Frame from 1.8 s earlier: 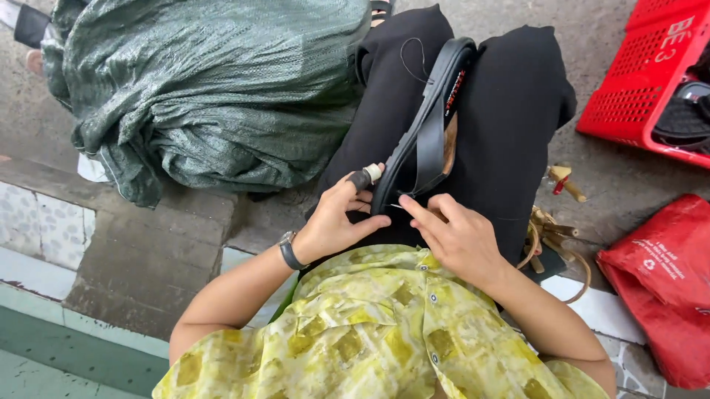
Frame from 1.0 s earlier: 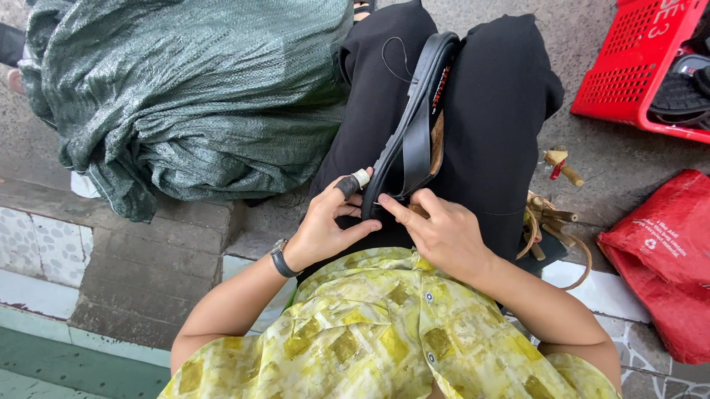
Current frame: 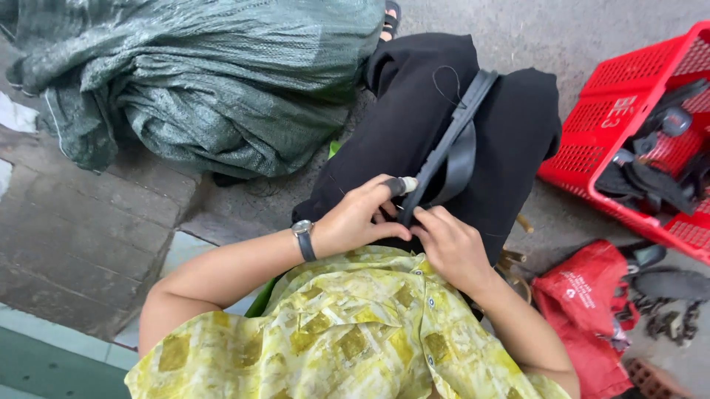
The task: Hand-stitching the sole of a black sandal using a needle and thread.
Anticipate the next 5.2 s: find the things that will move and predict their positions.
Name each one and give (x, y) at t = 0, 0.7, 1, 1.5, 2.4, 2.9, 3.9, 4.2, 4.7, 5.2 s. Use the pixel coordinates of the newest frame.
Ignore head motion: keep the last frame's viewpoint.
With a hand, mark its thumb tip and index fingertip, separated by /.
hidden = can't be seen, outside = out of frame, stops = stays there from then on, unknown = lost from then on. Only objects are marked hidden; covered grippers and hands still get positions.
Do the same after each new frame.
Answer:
stitching awl needle: (419, 222) (414, 215) (425, 218) (441, 228) (430, 221) (412, 216) (419, 227) (421, 230) (423, 231) (435, 234)
black thread: (446, 84) (385, 208) (398, 215) (337, 194) (447, 82) (386, 207) (439, 221) (411, 227) (410, 227) (383, 239)
left hand: (412, 236)/(408, 187) (383, 216)/(382, 202) (405, 225)/(397, 211) (271, 175)/(273, 158) (394, 225)/(401, 182) (382, 222)/(374, 207) (402, 224)/(390, 228) (407, 245)/(398, 245) (407, 246)/(394, 243) (393, 231)/(378, 200)
right hand: (415, 228)/(414, 210) (405, 225)/(407, 209) (423, 224)/(404, 199) (444, 238)/(436, 211) (422, 229)/(407, 206) (406, 228)/(410, 207) (452, 257)/(431, 234) (428, 237)/(423, 226) (432, 237)/(425, 228) (536, 278)/(545, 245)

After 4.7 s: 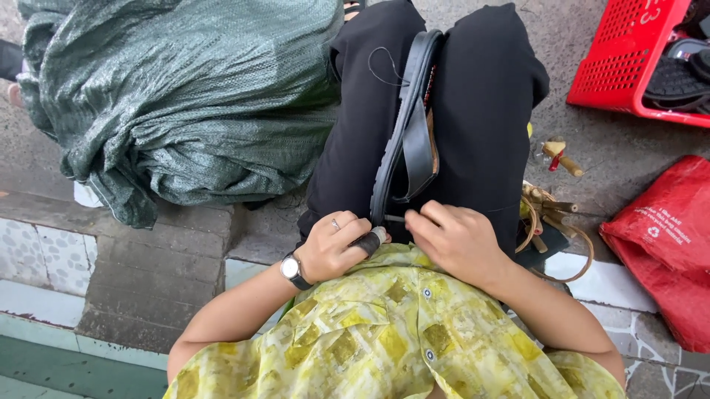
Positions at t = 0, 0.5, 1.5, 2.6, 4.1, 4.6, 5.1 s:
black sandal: (408, 130) (408, 136) (417, 135) (405, 139) (409, 141) (409, 138) (416, 143)
stitching awl needle: (405, 221) (417, 222) (441, 225) (415, 218) hidden (416, 228) hidden
black thread: (390, 221) (390, 231) (363, 208) (370, 89) (433, 209) (437, 207) hidden
left hand: (375, 246)/(371, 243) (373, 229)/(353, 200) (321, 159)/(327, 162) (391, 235)/(384, 172) (391, 229)/(380, 210) (387, 245)/(375, 253) (390, 244)/(379, 217)
right hand: (416, 225)/(406, 217) (563, 238)/(563, 198) (431, 229)/(426, 205) (413, 225)/(390, 203) (445, 233)/(430, 226) (427, 235)/(421, 224) unknown

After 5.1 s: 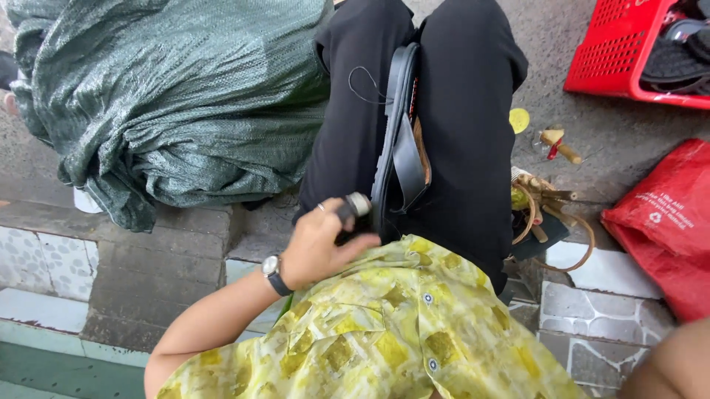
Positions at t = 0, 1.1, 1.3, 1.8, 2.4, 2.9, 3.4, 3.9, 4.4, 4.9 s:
stitching awl needle: hidden (415, 232) (406, 215) (404, 217) (408, 215) (406, 218) (388, 216) (390, 221) (406, 229) (423, 237)
black thread: hidden (361, 87) (361, 87) (361, 87) (361, 87) (361, 87) (361, 210) (369, 214) (386, 220) (390, 227)
left hand: (378, 243)/(365, 216) (378, 216)/(356, 145) (371, 231)/(359, 170) (368, 232)/(364, 176) (369, 227)/(365, 169) (373, 228)/(366, 171) (371, 238)/(347, 202) (363, 231)/(363, 196) (376, 232)/(371, 218) (358, 236)/(345, 218)

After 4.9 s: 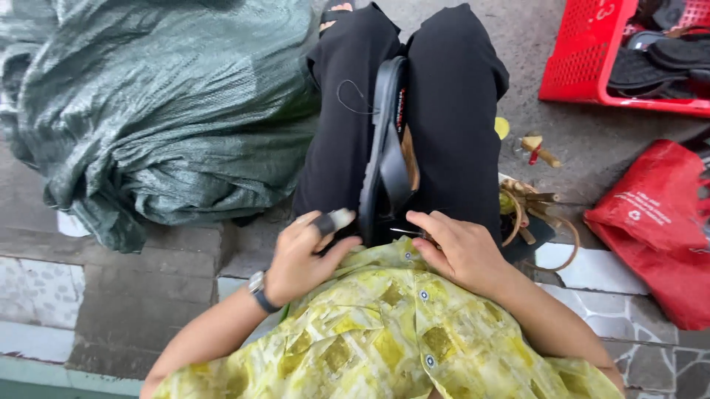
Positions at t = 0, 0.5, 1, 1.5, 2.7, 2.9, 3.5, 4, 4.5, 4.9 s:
stitching awl needle: (415, 233) (397, 223) (394, 219) hidden (396, 232) (561, 200) (486, 226) (435, 243) (437, 214) (401, 215)
black thread: (383, 225) (349, 98) (349, 98) (354, 224) (382, 229) (447, 208) (438, 215) (380, 218) (350, 165) (350, 98)
left hand: (352, 235)/(338, 217) (370, 237)/(350, 175) (370, 236)/(359, 185) (343, 237)/(352, 226) (368, 245)/(363, 248) (381, 242)/(357, 245) (373, 245)/(355, 246) (347, 200)/(347, 224) (320, 93)/(324, 112) (372, 232)/(356, 168)
right hand: (412, 243)/(404, 210) (396, 231)/(376, 211) (387, 225)/(368, 209) (379, 228)/(371, 211) (415, 237)/(405, 226) (545, 195)/(529, 193) (546, 230)/(533, 219) (419, 246)/(408, 221) (424, 221)/(413, 206) (399, 224)/(377, 206)

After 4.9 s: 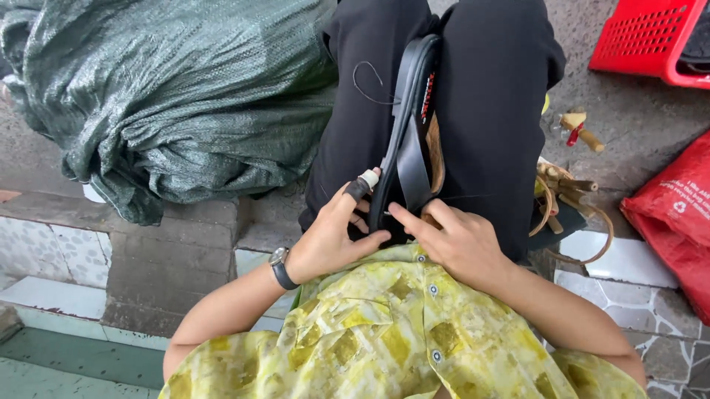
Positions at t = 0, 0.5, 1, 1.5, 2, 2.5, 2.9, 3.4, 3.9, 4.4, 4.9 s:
black sandal: (409, 134) (411, 135) (417, 137) (418, 139) (415, 134) (412, 129) (409, 132) (415, 135) (415, 135) (409, 128) (426, 186)
stitching awl needle: (422, 218) (421, 213) (402, 211) (416, 217) (419, 219) (421, 221) (439, 233) (461, 248) (460, 218) (429, 223) (486, 280)
black thread: (371, 83) (371, 83) (366, 211) (376, 210) (426, 217) (406, 219) (464, 220) (401, 213) (379, 153) (368, 77) hidden
left hand: (388, 235)/(374, 164) (382, 233)/(377, 167) (372, 240)/(358, 232) (370, 229)/(367, 183) (395, 228)/(381, 236) (403, 247)/(384, 249) (378, 244)/(367, 241) (371, 197)/(380, 216) (355, 72)/(383, 105) (393, 229)/(373, 164) (308, 262)/(336, 187)
right hand: (418, 226)/(395, 207) (412, 221)/(394, 203) (407, 224)/(400, 204) (412, 225)/(394, 208) (449, 252)/(419, 233) (428, 230)/(425, 218) (690, 267)/(612, 223) (442, 249)/(430, 231) (437, 220)/(429, 208) (427, 229)/(421, 202) (465, 267)/(461, 240)

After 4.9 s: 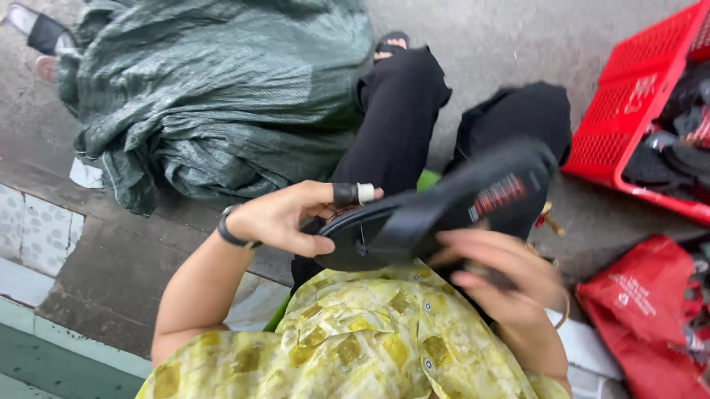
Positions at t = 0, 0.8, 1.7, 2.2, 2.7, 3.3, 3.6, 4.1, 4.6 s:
black sandal: (435, 211) (464, 224) (459, 223) (464, 209) (451, 201) (426, 176) (425, 175) (427, 167) (422, 168)
stitching awl needle: (486, 274) (562, 270) (553, 275) (549, 249) (547, 254) (467, 260) (469, 257) (473, 245) (475, 248)
left hand: (340, 242)/(377, 185) (363, 136)/(404, 158) (357, 128)/(401, 160) (366, 138)/(369, 175) (350, 127)/(395, 133) (339, 84)/(409, 81) (338, 84)/(407, 81) (330, 84)/(400, 67) (330, 85)/(401, 69)
right hand: (470, 263)/(470, 240) (535, 277)/(557, 239) (534, 286)/(545, 245) (536, 240)/(554, 222) (529, 253)/(547, 238) (447, 258)/(459, 258) (447, 256)/(458, 257) (457, 243)/(461, 245) (461, 248)/(463, 247)

